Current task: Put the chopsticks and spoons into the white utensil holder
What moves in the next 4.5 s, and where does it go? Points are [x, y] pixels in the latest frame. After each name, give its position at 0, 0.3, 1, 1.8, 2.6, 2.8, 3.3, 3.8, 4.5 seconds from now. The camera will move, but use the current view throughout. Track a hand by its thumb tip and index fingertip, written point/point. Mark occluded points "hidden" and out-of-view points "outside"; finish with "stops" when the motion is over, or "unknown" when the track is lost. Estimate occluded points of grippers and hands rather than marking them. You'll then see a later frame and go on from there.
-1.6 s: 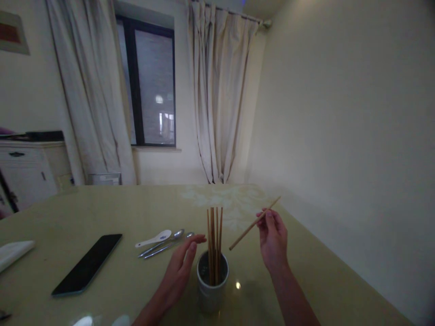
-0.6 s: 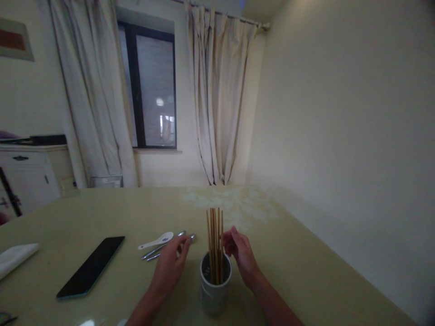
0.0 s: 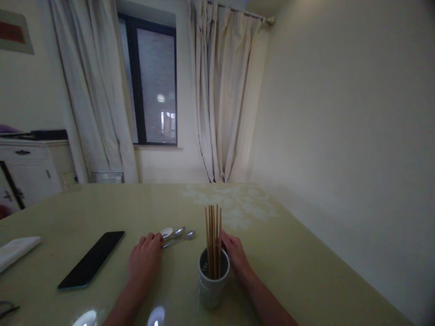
small round metal spoon: [173, 243] [175, 242] [206, 244] [231, 239] [222, 244] [221, 244] [221, 244] [224, 243] [224, 241]
larger oval metal spoon: [168, 239] [168, 239] [168, 239] [168, 239] [167, 240] [177, 241] [220, 231] [223, 242] [212, 250]
left hand: [158, 242]/[161, 245] [163, 241]/[164, 245] [200, 246]/[200, 249] [220, 292]/[221, 253] [161, 244]/[162, 248] [171, 245]/[173, 249] [198, 243]/[201, 241] [213, 273]/[216, 252] [151, 241]/[155, 235]
right hand: [222, 230]/[217, 246] [222, 229]/[217, 245] [217, 232]/[216, 239] [236, 222]/[237, 228] [233, 227]/[227, 234] [227, 227]/[223, 237] [233, 223]/[231, 225] [229, 229]/[229, 228] [227, 232]/[224, 238]

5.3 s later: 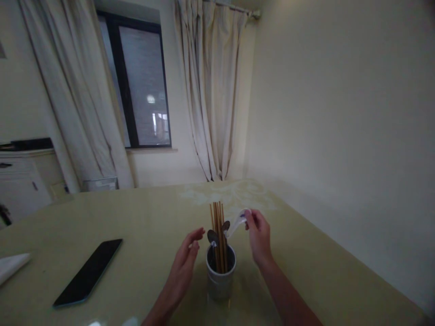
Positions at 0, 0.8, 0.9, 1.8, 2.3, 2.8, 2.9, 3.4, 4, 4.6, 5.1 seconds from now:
white utensil holder: [221, 274] [214, 265] [213, 263] [224, 239] [254, 217] [264, 215] [265, 214] [267, 218] [267, 218] [266, 215] [230, 230]
small round metal spoon: [225, 239] [217, 229] [216, 227] [229, 214] [263, 200] [275, 202] [276, 202] [279, 205] [279, 205] [277, 204] [241, 210]
larger oval metal spoon: [214, 248] [208, 240] [206, 239] [220, 221] [252, 204] [264, 202] [265, 202] [273, 204] [273, 204] [271, 203] [231, 211]
white ceramic soup spoon: [238, 222] [220, 248] [219, 248] [228, 232] [259, 210] [268, 209] [268, 208] [269, 209] [269, 209] [266, 208] [233, 220]
bunch of wooden chopsticks: [219, 236] [211, 226] [208, 225] [226, 210] [260, 196] [274, 195] [276, 195] [283, 200] [283, 200] [281, 199] [240, 204]
left hand: [199, 241]/[205, 232] [223, 279]/[216, 241] [220, 275]/[214, 240] [213, 270]/[204, 233] [216, 269]/[205, 235] [221, 269]/[213, 239] [221, 269]/[214, 240] [222, 276]/[233, 255] [211, 264]/[218, 241] [200, 254]/[193, 270] [199, 247]/[193, 262]
right hand: [247, 211]/[244, 215] [222, 236]/[223, 238] [223, 235]/[222, 237] [215, 243]/[225, 226] [247, 216]/[259, 210] [255, 213]/[270, 208] [255, 212]/[273, 208] [218, 245]/[215, 226] [225, 230]/[226, 220] [259, 210]/[276, 208] [226, 232]/[232, 220]

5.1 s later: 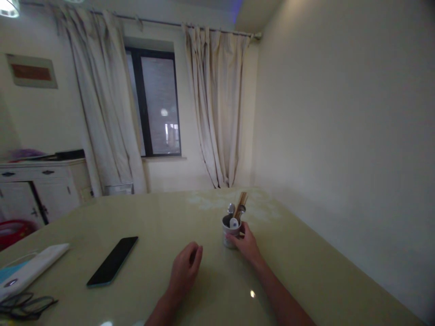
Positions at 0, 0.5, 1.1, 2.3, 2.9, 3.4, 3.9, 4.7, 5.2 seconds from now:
white utensil holder: [231, 233] [203, 278] [205, 279] [207, 278] [207, 278] [208, 276] [219, 265] [219, 264] [213, 268]
small round metal spoon: [241, 215] [206, 242] [208, 240] [203, 245] [201, 244] [204, 242] [219, 234] [219, 232] [214, 236]
larger oval metal spoon: [231, 215] [193, 256] [194, 256] [197, 253] [197, 252] [199, 250] [212, 240] [213, 238] [208, 242]
white ceramic soup spoon: [234, 224] [208, 264] [208, 266] [203, 263] [203, 264] [205, 262] [216, 251] [217, 250] [210, 255]
bunch of wooden chopsticks: [239, 208] [200, 240] [200, 237] [168, 221] [180, 248] [177, 256] [184, 249] [186, 249] [187, 246]
left hand: [202, 246]/[197, 260] [180, 220]/[193, 217] [204, 207]/[212, 222] [176, 211]/[180, 219] [202, 233]/[204, 236] [196, 250]/[194, 238] [197, 246]/[189, 233] [177, 243]/[177, 239] [200, 239]/[208, 238]
right hand: [227, 235]/[234, 225] [212, 295]/[201, 258] [218, 297]/[202, 263] [218, 293]/[205, 261] [220, 296]/[204, 260] [220, 292]/[204, 257] [226, 284]/[213, 246] [226, 282]/[215, 246] [219, 285]/[206, 242]

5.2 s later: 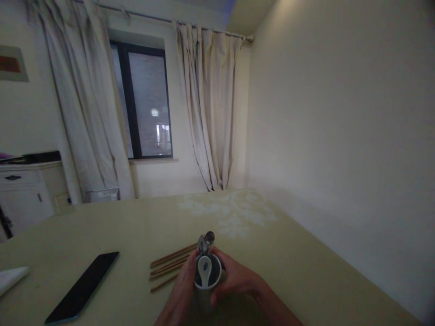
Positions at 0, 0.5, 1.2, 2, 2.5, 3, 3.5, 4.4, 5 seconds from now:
white utensil holder: [207, 285] [213, 297] stops
small round metal spoon: [209, 248] [210, 258] [239, 226] [208, 241] [202, 243] [179, 242] [180, 249] [182, 245] [183, 254]
larger oval metal spoon: [202, 254] [209, 261] [209, 261] [209, 261] [209, 261] [209, 260] [211, 260] [216, 236] [207, 237]
white ceramic soup spoon: [205, 271] [213, 277] stops
bunch of wooden chopsticks: [177, 261] [177, 261] [182, 258] [184, 267] [180, 264] stops
left hand: [192, 251]/[202, 248] [206, 259]/[209, 254] [190, 256]/[188, 243] [191, 262]/[193, 262] [189, 252]/[195, 250] [171, 247]/[175, 253] [171, 254]/[174, 255] [169, 254]/[173, 255] [174, 252]/[179, 252]
right hand: [215, 308]/[200, 254] [216, 245]/[219, 253] [251, 227]/[253, 230] [223, 233]/[226, 236] unknown

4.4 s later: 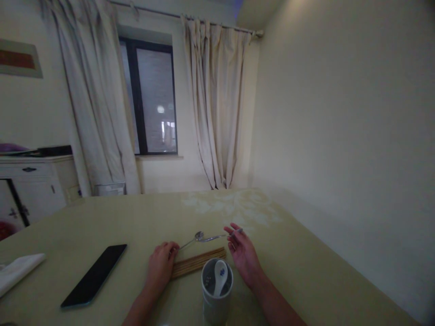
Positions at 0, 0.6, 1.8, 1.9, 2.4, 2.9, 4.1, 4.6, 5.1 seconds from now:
larger oval metal spoon: [221, 235] [212, 235] [178, 250] stops
white ceramic soup spoon: [220, 276] [220, 276] [220, 278] [219, 278] [217, 272] [225, 231] [173, 244] stops
left hand: [174, 249]/[178, 251] [179, 248]/[183, 249] [171, 250]/[178, 251] [175, 252]/[181, 249] [192, 260]/[193, 246] [191, 258]/[193, 244] [165, 247]/[171, 249] [187, 256]/[190, 260] [192, 262]/[194, 267]
right hand: [234, 232]/[233, 226] [224, 238]/[225, 230] [216, 267]/[217, 255] [216, 267]/[218, 258] [220, 255]/[220, 255] [236, 229]/[237, 232] [224, 241]/[222, 242] [225, 253]/[218, 243] [226, 251]/[223, 250]

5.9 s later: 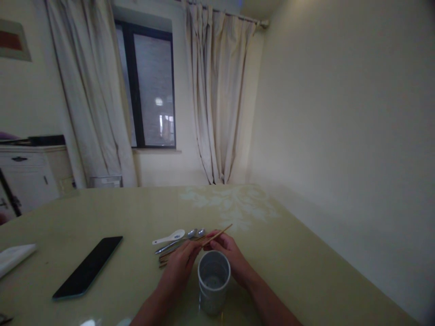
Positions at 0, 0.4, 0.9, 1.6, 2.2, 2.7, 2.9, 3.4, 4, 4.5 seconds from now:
wooden chopstick: [206, 243] [222, 227] [231, 224] [221, 238] [216, 240] [210, 244] stops
wooden chopstick: hidden hidden hidden hidden hidden [195, 249] [199, 244] [233, 222] [223, 236] [216, 240]
left hand: [199, 247]/[205, 247] [184, 250]/[194, 232] [213, 298]/[207, 241] [196, 257]/[205, 244] [187, 253]/[189, 255] [192, 253]/[193, 257] [196, 248]/[197, 251] [188, 245]/[193, 245] [186, 250]/[188, 253] [192, 247]/[193, 252]
right hand: [211, 240]/[208, 237] [230, 223]/[229, 224] [243, 219]/[243, 219] [219, 237]/[222, 234] [213, 243]/[217, 238] [219, 233]/[216, 240] [216, 235]/[213, 244] [237, 220]/[236, 222] [223, 232]/[223, 234] [219, 233]/[216, 246]

